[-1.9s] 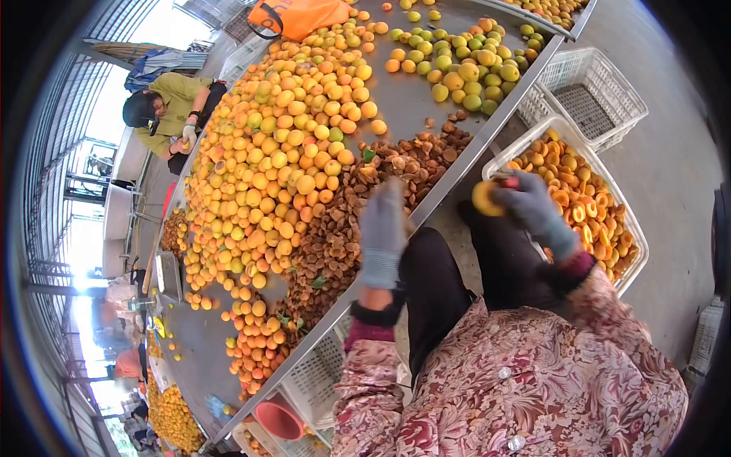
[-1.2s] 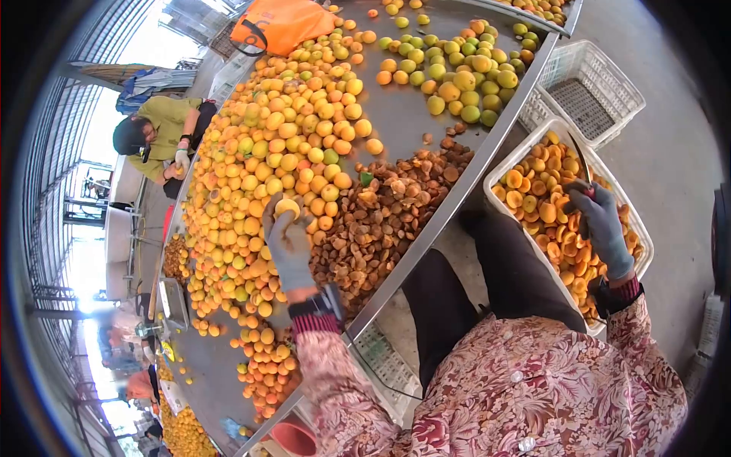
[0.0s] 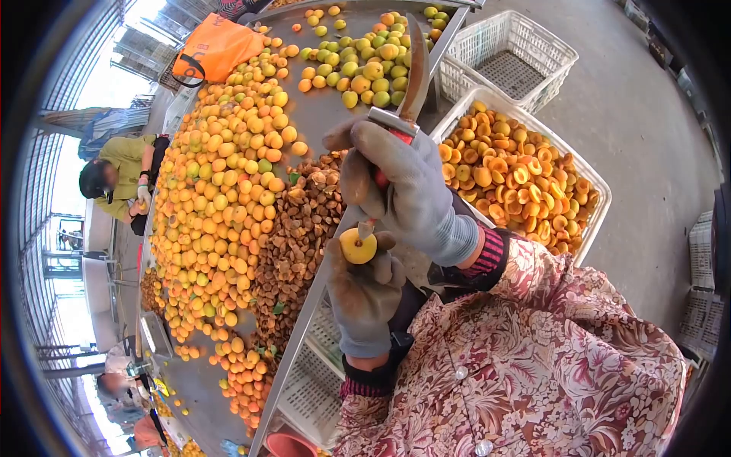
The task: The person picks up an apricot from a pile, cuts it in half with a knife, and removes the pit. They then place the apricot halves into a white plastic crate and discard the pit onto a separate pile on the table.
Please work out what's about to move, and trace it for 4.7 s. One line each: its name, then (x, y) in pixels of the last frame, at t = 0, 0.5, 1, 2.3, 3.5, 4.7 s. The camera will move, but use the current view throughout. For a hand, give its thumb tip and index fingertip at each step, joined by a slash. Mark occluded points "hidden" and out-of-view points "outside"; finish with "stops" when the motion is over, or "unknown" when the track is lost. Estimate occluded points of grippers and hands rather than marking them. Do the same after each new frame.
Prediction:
red-handled curved knife: (402, 126) (391, 135) (422, 136) (340, 298) hidden (281, 349)
yellow apricot: (358, 246) (365, 247) (347, 248) (271, 297) (294, 249) (255, 341)
left hand: (326, 245)/(358, 226) (343, 243)/(374, 234) (317, 265)/(346, 223) (248, 306)/(261, 271) (307, 257)/(297, 245) (241, 352)/(250, 327)
right hand: (369, 122)/(328, 144) (357, 145)/(346, 160) (404, 145)/(380, 150) (337, 316)/(349, 315) (346, 279)/(345, 281) (282, 357)/(293, 358)

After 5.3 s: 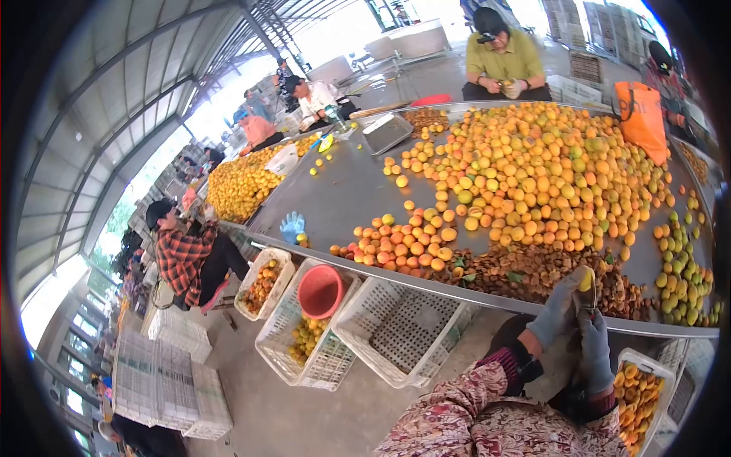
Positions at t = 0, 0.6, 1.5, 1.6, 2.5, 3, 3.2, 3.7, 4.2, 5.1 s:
red-handled curved knife: (592, 306) (598, 314) (613, 315) (609, 312) (611, 319) (607, 320) (602, 328) (596, 332) (630, 305) (634, 298)
yellow apricot: (584, 280) (589, 277) (605, 286) (607, 283) (619, 289) (618, 292) (618, 299) (607, 296) hidden hidden
left hand: (578, 270)/(587, 273) (583, 268)/(593, 273) (599, 283)/(609, 284) (602, 279)/(612, 281) (614, 278)/(625, 288) (615, 280)/(624, 294) (612, 285)/(621, 303) (604, 275)/(611, 300) (616, 301)/(614, 292) (618, 296)/(617, 291)
right hand: (585, 308)/(578, 309) (588, 320)/(584, 318) (607, 320)/(602, 318) (602, 321)/(600, 321) (605, 326)/(607, 329) (601, 329)/(604, 332) (596, 335)/(602, 336) (591, 341)/(599, 340) (624, 297)/(615, 299) (626, 289)/(621, 292)

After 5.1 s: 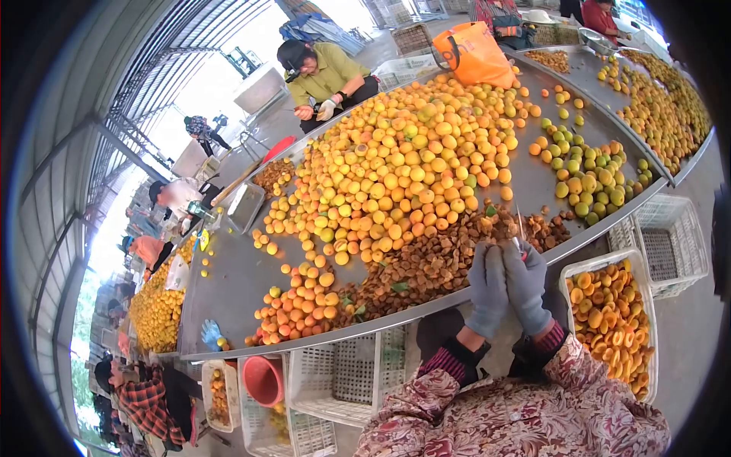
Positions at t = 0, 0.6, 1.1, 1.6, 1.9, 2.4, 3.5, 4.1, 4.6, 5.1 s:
red-handled curved knife: (522, 246) (510, 249) (517, 254) (525, 249) (521, 258) (519, 250) (520, 300) (514, 315) (502, 322) (498, 324)
left hand: (501, 255)/(499, 250) (501, 255)/(493, 249) (500, 254)/(507, 258) (505, 259)/(498, 260) (509, 271)/(495, 267) (495, 254)/(496, 264) (481, 284)/(463, 244) (445, 276)/(468, 252) (444, 276)/(475, 261) (445, 276)/(471, 269)
right hand: (507, 244)/(503, 249) (495, 250)/(493, 263) (508, 254)/(514, 267) (513, 245)/(506, 257) (507, 255)/(501, 266) (502, 249)/(501, 260) (507, 303)/(502, 308) (503, 322)/(499, 329) (493, 332)/(493, 332) (491, 334)/(500, 333)

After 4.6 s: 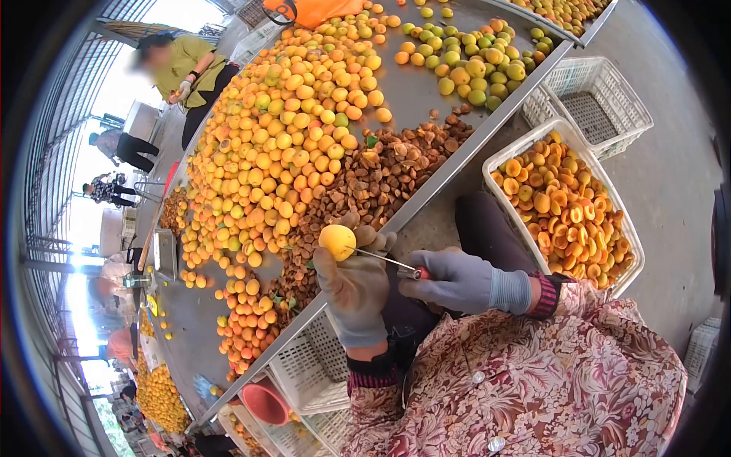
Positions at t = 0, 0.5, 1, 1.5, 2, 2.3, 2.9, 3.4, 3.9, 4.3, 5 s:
red-handled curved knife: (413, 271) (413, 272) (416, 267) (416, 263) (416, 250) (420, 250) (412, 253) (416, 255) (428, 246) (439, 239) (457, 250)
yellow apricot: (337, 242) (346, 244) (355, 243) (371, 236) (378, 229) (375, 233) (366, 234) (378, 230) (414, 215) (433, 208) (378, 223)
left hand: (312, 255)/(348, 217) (319, 251)/(349, 227) (334, 250)/(357, 229) (351, 244)/(379, 218) (366, 239)/(394, 223) (366, 236)/(370, 225) (348, 239)/(380, 219) (357, 235)/(390, 215) (398, 216)/(427, 212) (422, 212)/(438, 198) (357, 217)/(402, 220)
right hand: (404, 289)/(411, 284) (408, 289)/(422, 279) (415, 284)/(431, 271) (413, 278)/(428, 268) (417, 266)/(427, 258) (412, 266)/(425, 268) (405, 269)/(415, 258) (415, 271)/(430, 257) (433, 263)/(440, 246) (444, 256)/(453, 243) (438, 258)/(446, 252)

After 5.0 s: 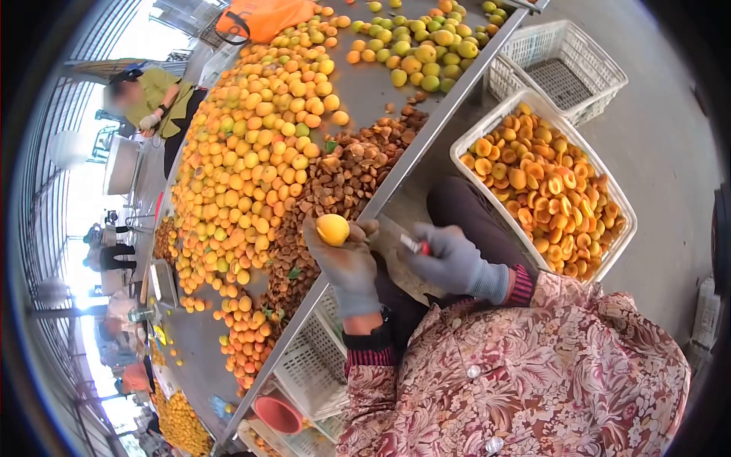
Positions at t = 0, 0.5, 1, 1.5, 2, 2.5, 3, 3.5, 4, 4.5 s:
red-handled curved knife: (416, 244) (367, 222) (348, 203) (342, 197) (361, 193) (356, 201) (341, 235) (551, 152) (394, 114) (360, 140)
yellow apricot: (332, 230) hidden hidden hidden (349, 229) (362, 226) (374, 224) (387, 222) (348, 219) (336, 222)
left hand: (311, 227)/(356, 223) (356, 240)/(339, 232) (350, 209)/(337, 210) (345, 214)/(337, 205) (331, 223)/(329, 207) (349, 230)/(335, 220) (352, 226)/(378, 238) (369, 208)/(407, 217) (325, 227)/(343, 193) (316, 215)/(337, 198)
right hand: (395, 256)/(406, 248) (348, 228)/(365, 243) (336, 208)/(350, 210) (340, 199)/(352, 208) (337, 195)/(341, 217) (340, 205)/(349, 218) (338, 225)/(347, 216) (533, 155)/(532, 155) (366, 112)/(344, 112) (327, 146)/(314, 136)

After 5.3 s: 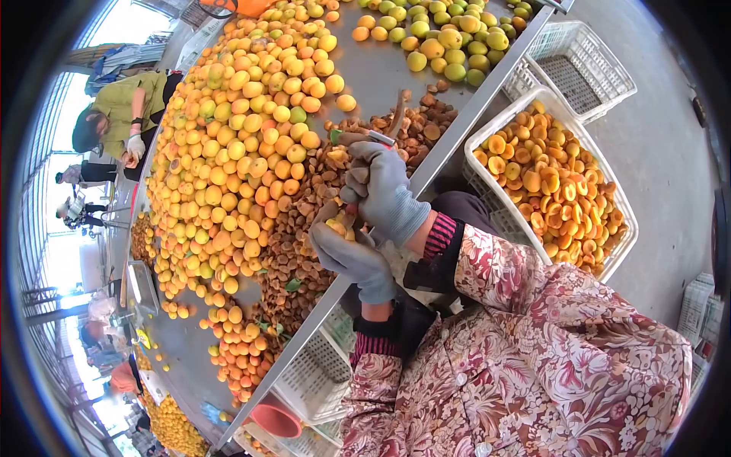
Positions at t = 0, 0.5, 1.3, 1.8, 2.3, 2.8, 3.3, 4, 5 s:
red-handled curved knife: (385, 141) (381, 155) (363, 164) (336, 184) (369, 215) (389, 202) (397, 205) (387, 197) (444, 185)
yellow apricot: (339, 227) (331, 224) (316, 222) (324, 228) (359, 235) (373, 226) (393, 237) (396, 235) (417, 234)
left hand: (348, 219)/(333, 214) (342, 213)/(321, 213) (306, 219)/(315, 201) (301, 221)/(328, 206) (328, 211)/(370, 210) (351, 209)/(387, 210) (371, 221)/(389, 228) (386, 221)/(381, 212) (408, 228)/(398, 209)
right hand: (353, 149)/(344, 140) (353, 154)/(346, 146) (338, 154)/(333, 149) (326, 205)/(317, 194) (362, 236)/(359, 226) (378, 222)/(375, 220) (384, 222)/(385, 227) (370, 208)/(369, 216) (434, 217)/(422, 218)

